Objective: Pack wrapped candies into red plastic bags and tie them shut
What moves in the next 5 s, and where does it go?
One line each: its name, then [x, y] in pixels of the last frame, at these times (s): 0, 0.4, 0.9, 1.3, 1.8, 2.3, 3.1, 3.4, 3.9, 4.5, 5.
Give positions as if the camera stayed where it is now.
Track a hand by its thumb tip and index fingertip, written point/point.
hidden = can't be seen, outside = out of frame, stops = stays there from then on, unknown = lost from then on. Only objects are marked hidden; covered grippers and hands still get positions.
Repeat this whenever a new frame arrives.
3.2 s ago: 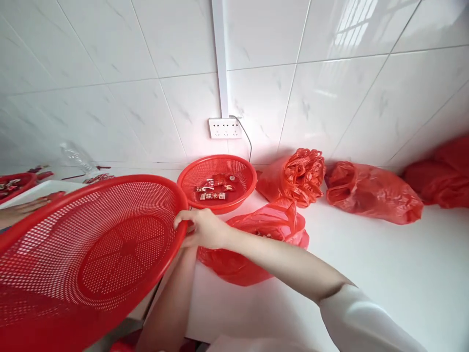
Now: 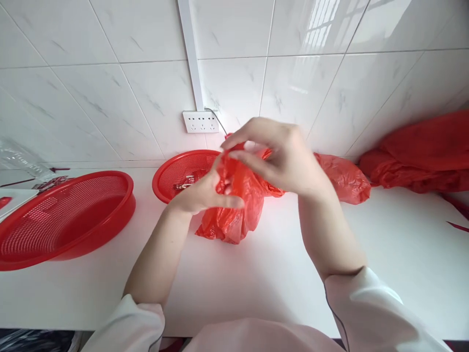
red plastic bag with candies: [234, 203] [234, 219] [235, 227] [226, 210] [234, 217] [231, 219] [249, 214] [245, 220] [259, 227] [460, 223] [457, 216]
left hand: [238, 192]/[237, 172] [238, 172]/[246, 207] [231, 171]/[245, 195] [221, 169]/[249, 177] [222, 184]/[242, 184] [198, 190]/[211, 181] [201, 215]/[207, 201] [211, 222]/[220, 224] [216, 223]/[221, 221] [217, 222]/[221, 221] [221, 224]/[224, 219]
right hand: [240, 150]/[225, 153] [245, 163]/[238, 170] [275, 163]/[276, 159] [256, 228]/[250, 223] [245, 185]/[226, 189] [273, 174]/[269, 192] [279, 194]/[280, 182] [244, 225]/[244, 195] [272, 232]/[267, 234] [371, 193]/[361, 194] [272, 184]/[270, 182]

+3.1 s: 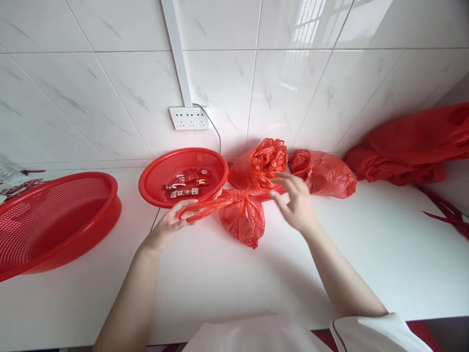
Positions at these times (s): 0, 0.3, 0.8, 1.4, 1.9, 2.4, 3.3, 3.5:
red plastic bag with candies: [240, 215] [236, 221] [250, 227] [436, 215] [430, 210] stops
red plastic bag: hidden hidden hidden hidden [256, 171] [259, 166] [275, 165] [257, 176]
left hand: [190, 218]/[197, 202] [202, 224]/[211, 225] [208, 225]/[213, 222] [208, 224]/[213, 222] [213, 225]/[216, 220] [265, 192]/[258, 165] [268, 185]/[261, 186] [265, 212]/[265, 216]
right hand: [270, 193]/[271, 181] [236, 225]/[236, 195] [264, 231]/[259, 233] [357, 188]/[348, 189] [263, 183]/[261, 180] [275, 166]/[272, 166] [328, 146]/[322, 159] [306, 152]/[308, 158]

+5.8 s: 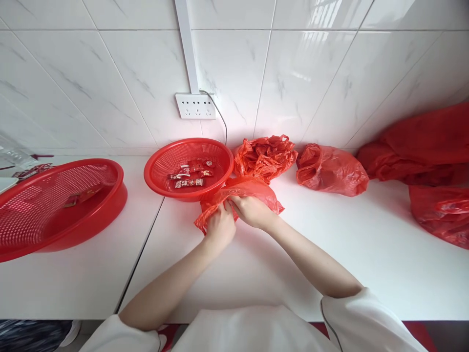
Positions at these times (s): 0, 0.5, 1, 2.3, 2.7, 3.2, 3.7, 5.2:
red plastic mesh basket: [188, 169] [188, 169] [188, 169] [189, 169] [182, 158] [195, 145] [218, 151] [208, 150]
red plastic bag: [240, 201] [228, 222] [225, 240] [219, 231] stops
red and gold candy packet: hidden hidden hidden [196, 166] [196, 166] [196, 166] [231, 187] [234, 184]
left hand: [224, 216]/[225, 207] [198, 234]/[210, 219] [203, 256]/[228, 227] [189, 191]/[203, 200] [196, 203]/[198, 198] [210, 211]/[214, 200] [213, 214]/[218, 209] [210, 212]/[217, 207]
right hand: [234, 204]/[232, 205] [251, 219]/[245, 217] [258, 243]/[237, 216] [237, 218]/[231, 202] [228, 197]/[222, 185] [234, 201]/[227, 189] [236, 189]/[232, 186] [234, 191]/[232, 190]

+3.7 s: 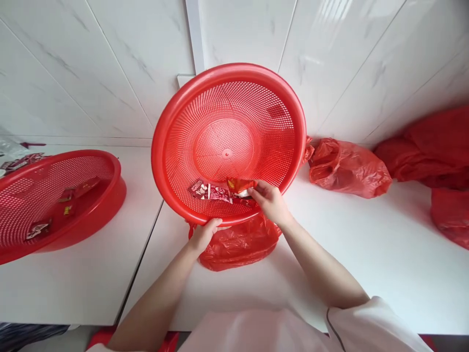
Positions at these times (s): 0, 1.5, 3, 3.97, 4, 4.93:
red plastic mesh basket: [229, 145] [218, 143] [225, 145] [223, 145] [226, 146] [220, 146]
red and gold candy packet: [241, 186] [247, 184] [236, 238] [236, 238] [236, 238] hidden
red candy packet with round white logo: hidden hidden [240, 191] [241, 190] [243, 191] [227, 254]
right hand: [249, 189]/[243, 185] [248, 193]/[244, 192] [237, 219]/[232, 197] [246, 204]/[241, 193] [244, 205]/[241, 191] [241, 214]/[238, 215]

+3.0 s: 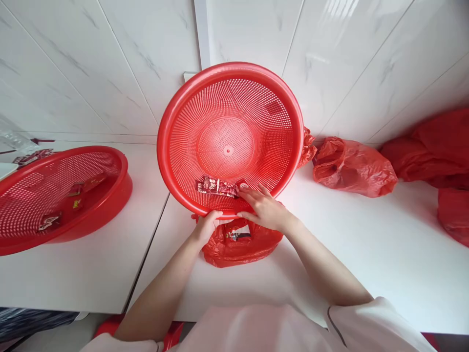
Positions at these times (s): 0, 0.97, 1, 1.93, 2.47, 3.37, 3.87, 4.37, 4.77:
red plastic mesh basket: [230, 141] [228, 141] [232, 142] [225, 143] hidden hidden [237, 145] [204, 133] [250, 151]
red candy packet with round white logo: [243, 187] [244, 186] [246, 187] [229, 248] stops
dark red patterned candy packet: [213, 185] [213, 185] [213, 185] [213, 185] [247, 190] [252, 229] [252, 229] hidden hidden
long red and white candy packet: [218, 192] [218, 192] [218, 192] [218, 192] [218, 192] [227, 207] [249, 180] [243, 229] [243, 229]
small dark red candy packet: hidden hidden hidden hidden hidden [227, 194] [227, 194] [227, 194] [243, 200]
right hand: [241, 214]/[235, 193] [250, 199]/[245, 189] [247, 201]/[244, 187] [245, 209]/[241, 210] [250, 191]/[245, 185] [243, 211]/[234, 191] [249, 192]/[245, 187] [253, 200]/[248, 204] [245, 204]/[237, 196]

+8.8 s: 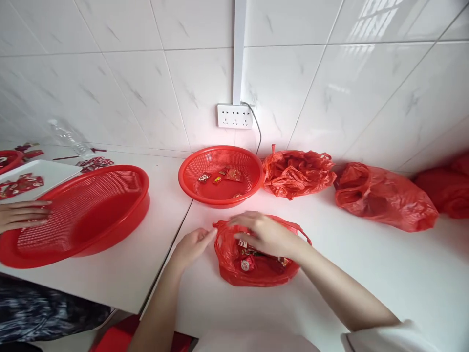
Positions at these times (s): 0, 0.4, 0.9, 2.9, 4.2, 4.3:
red plastic bag: [258, 253] [262, 248] [306, 247] [264, 207] [262, 237] [260, 234]
right hand: [239, 236]/[227, 226] [313, 235]/[303, 220] [336, 177]/[334, 167] [276, 186]/[265, 195] [274, 232]/[258, 205] [275, 222]/[259, 203]

